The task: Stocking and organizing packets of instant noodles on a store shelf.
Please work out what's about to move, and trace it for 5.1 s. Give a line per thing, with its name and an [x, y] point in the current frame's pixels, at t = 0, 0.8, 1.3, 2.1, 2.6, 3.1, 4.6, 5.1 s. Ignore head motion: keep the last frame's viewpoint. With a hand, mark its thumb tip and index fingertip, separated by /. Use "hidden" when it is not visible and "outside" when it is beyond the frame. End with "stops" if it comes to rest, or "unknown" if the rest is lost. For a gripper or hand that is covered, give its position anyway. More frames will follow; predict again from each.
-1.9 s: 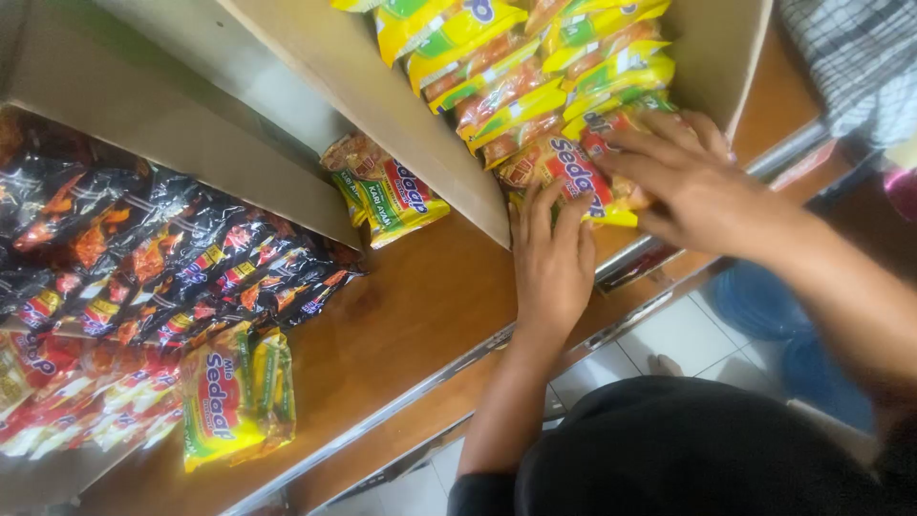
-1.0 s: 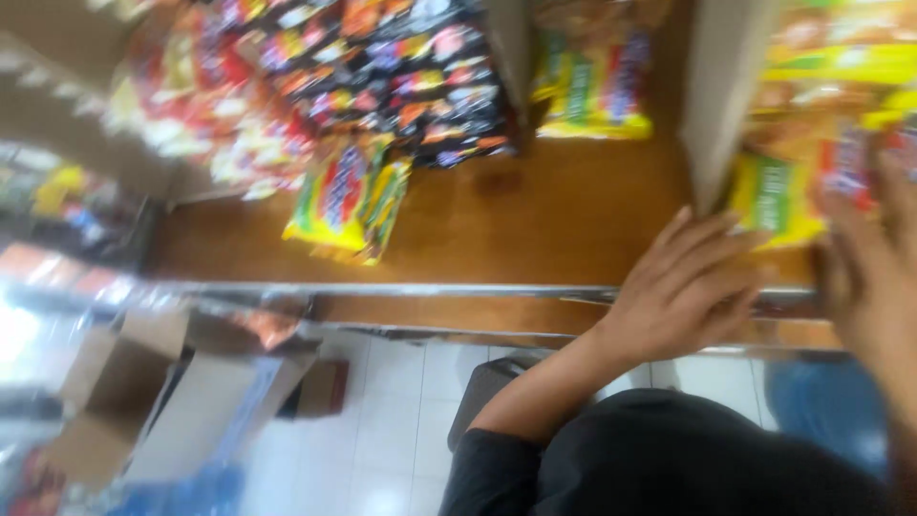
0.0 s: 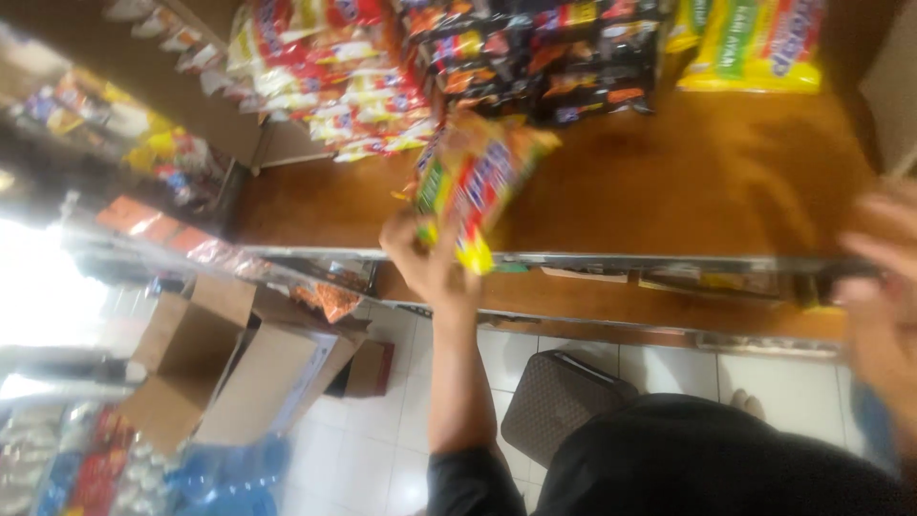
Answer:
yellow Sedaap noodle packet: [473, 183] [744, 367] [868, 341] outside outside outside stops
yellow Sedaap noodle packet: [757, 40] [757, 40] [757, 40] [757, 40] [757, 40] [729, 79] outside outside
left hand: [487, 226]/[468, 208] [632, 404]/[662, 253] [805, 327]/[833, 204] [854, 337]/[900, 308] [754, 241]/[797, 202] [719, 138]/[710, 58] [834, 493]/[844, 333] [852, 450]/[891, 364]
right hand: [828, 283]/[838, 235] [748, 396]/[851, 355] [892, 418]/outside [900, 238]/[879, 188] outside outside outside outside

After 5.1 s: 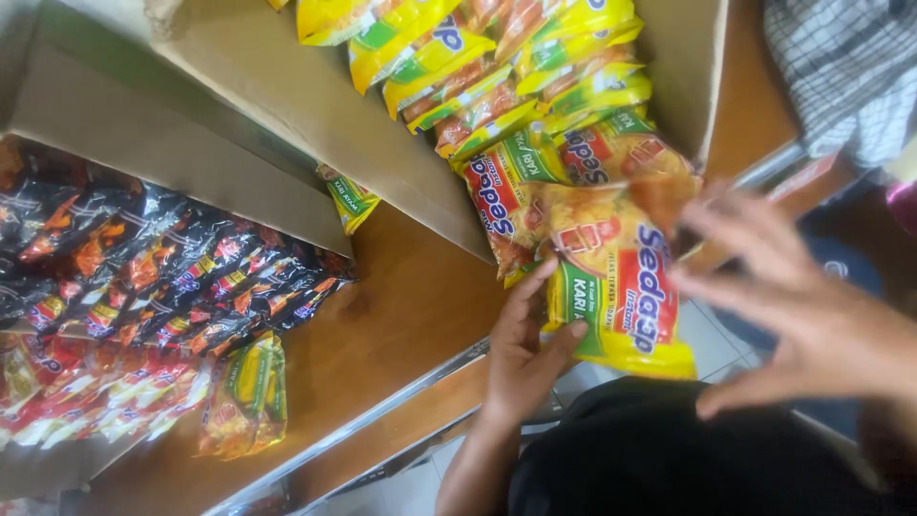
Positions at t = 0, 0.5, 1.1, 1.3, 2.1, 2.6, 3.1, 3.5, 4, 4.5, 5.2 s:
yellow Sedaap noodle packet: [513, 193] [513, 193] [518, 185] [520, 192] [515, 192] [487, 192] [503, 203] [521, 192] [516, 179] stops
yellow Sedaap noodle packet: [619, 275] [617, 173] [598, 158] [592, 156] [597, 142] [586, 144] [611, 141] [608, 162] hidden hidden hidden
yellow Sedaap noodle packet: [241, 398] [241, 398] [241, 398] [241, 398] [241, 398] [241, 398] [241, 398] [241, 398] [241, 398] [251, 359] [391, 388]
left hand: [583, 327]/[554, 260] [593, 296]/[552, 233] [551, 240]/[534, 201] [542, 206]/[535, 162] [526, 208]/[518, 159] [548, 185]/[543, 134] [561, 163]/[553, 119] [579, 160]/[572, 115] [419, 339]/[411, 327] [307, 370]/[227, 373] [429, 424]/[398, 431]
right hand: [700, 389]/[700, 259] [660, 230]/[628, 202] [634, 260]/[601, 169] [578, 248]/[556, 164] [557, 178]/[546, 129] [625, 232]/[588, 178] [614, 223]/[596, 156] [596, 175]/[590, 120] [588, 207]/[571, 194] [484, 300]/[468, 286] [464, 381]/[418, 334]

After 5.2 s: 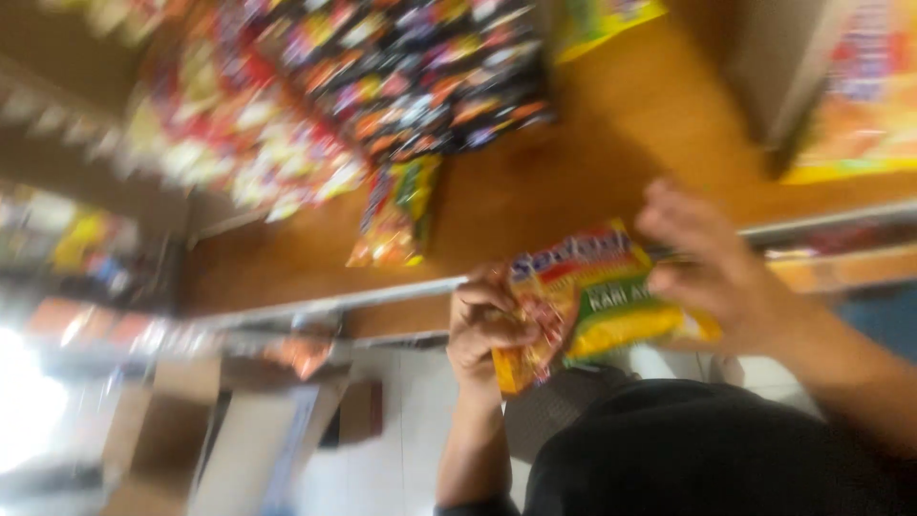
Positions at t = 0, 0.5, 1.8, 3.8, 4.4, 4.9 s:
yellow Sedaap noodle packet: [864, 100] [864, 100] outside outside stops
yellow Sedaap noodle packet: [587, 304] outside outside outside stops
yellow Sedaap noodle packet: [609, 22] [609, 22] [609, 22] [609, 22] [603, 9] [639, 249]
left hand: [557, 347]/[531, 341] [699, 294]/[724, 258] [865, 251]/[885, 185] [582, 292]/[585, 288] [558, 300]/[559, 288] [567, 247]/[562, 195]
right hand: [638, 328]/[639, 259] outside outside unknown

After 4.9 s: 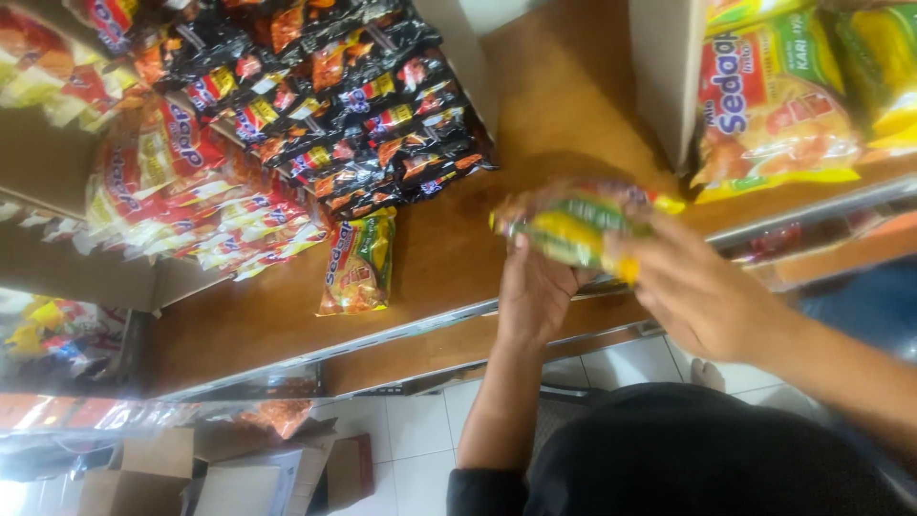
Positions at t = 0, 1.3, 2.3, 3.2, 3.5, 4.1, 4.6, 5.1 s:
yellow Sedaap noodle packet: [585, 226] [696, 110] [703, 127] [741, 134] stops
yellow Sedaap noodle packet: [358, 262] [358, 262] [358, 262] [358, 262] [382, 257] [524, 302] [669, 379] outside
left hand: [529, 238]/[524, 195] [679, 211]/[630, 163] [675, 215]/[613, 167] [521, 268]/[484, 244] [420, 279]/[333, 269] [530, 355]/[497, 320] [589, 420]/[559, 305] [777, 360]/[760, 254]
right hand: [641, 282]/[628, 257] [692, 160]/[689, 64] [697, 206]/[703, 70] [629, 288]/[627, 238] [614, 288]/[605, 237] [598, 304]/[578, 220] [687, 371]/[689, 268] outside

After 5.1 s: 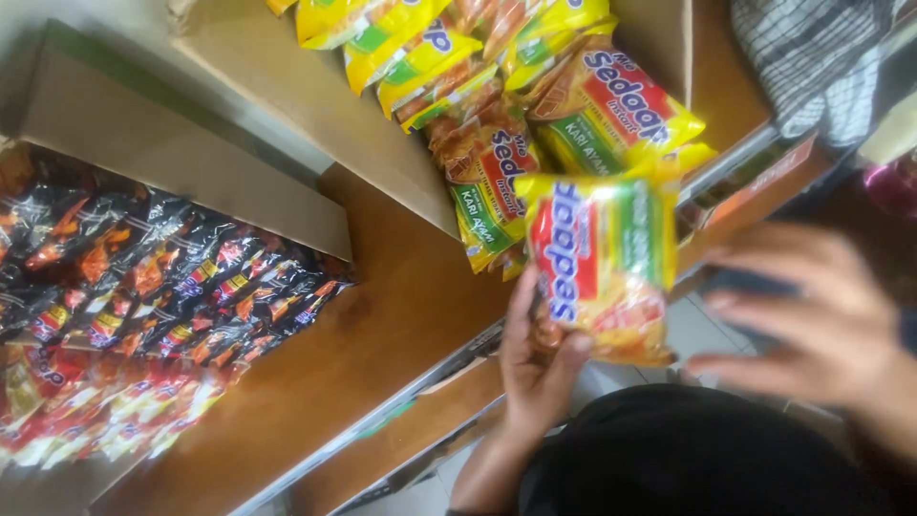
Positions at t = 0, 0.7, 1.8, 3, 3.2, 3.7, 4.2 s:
yellow Sedaap noodle packet: [490, 179] [489, 231] [495, 222] [393, 243] stops
yellow Sedaap noodle packet: [602, 269] [539, 147] [567, 136] [442, 169] stops
cardboard box of yellow noodle packets: [473, 72] [473, 72] [473, 72] [473, 72] [508, 141] [509, 153] [378, 184]
left hand: [584, 338]/[537, 268] [540, 251]/[488, 217] [579, 270]/[545, 243] [596, 275]/[564, 263] [526, 278]/[453, 275] [481, 275]/[466, 266] [374, 288]/[369, 291]
right hand: [689, 354]/[710, 277] [583, 184]/[530, 165] [579, 216]/[556, 182] [608, 242]/[642, 167] [648, 219]/[688, 76] [627, 208]/[608, 164] [506, 216]/[477, 176]

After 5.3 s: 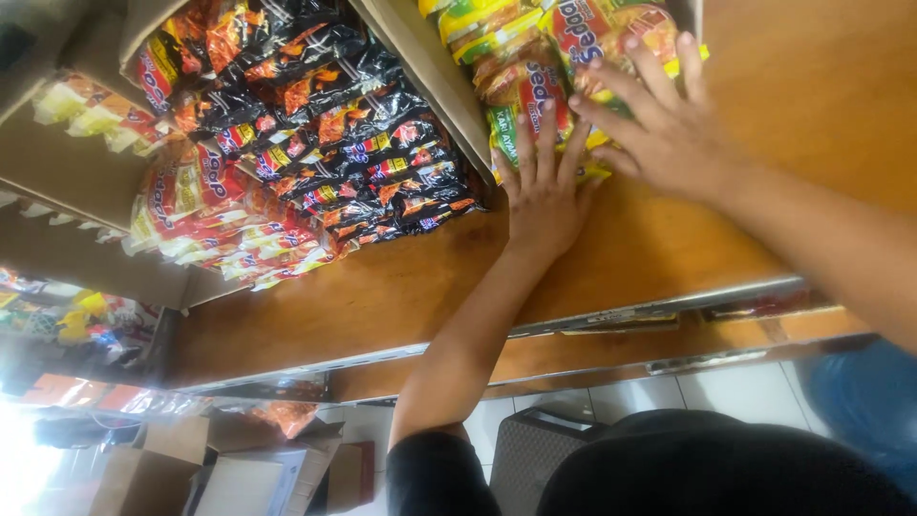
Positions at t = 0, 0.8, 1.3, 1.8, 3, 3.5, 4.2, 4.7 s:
cardboard box of yellow noodle packets: [530, 36] [544, 34] [523, 20] [556, 28] outside outside hidden hidden
checkered cloth: hidden hidden hidden hidden hidden [625, 287] outside outside
left hand: [599, 184]/[583, 117] [595, 172]/[585, 115] [601, 180]/[580, 111] [616, 179]/[585, 106] [674, 269]/[697, 244] [608, 252]/[616, 216] [757, 510]/[763, 495] outside/[814, 495]
right hand: [593, 160]/[579, 106] [594, 154]/[587, 100] [682, 14]/[701, 2] [715, 35]/[724, 41] unknown

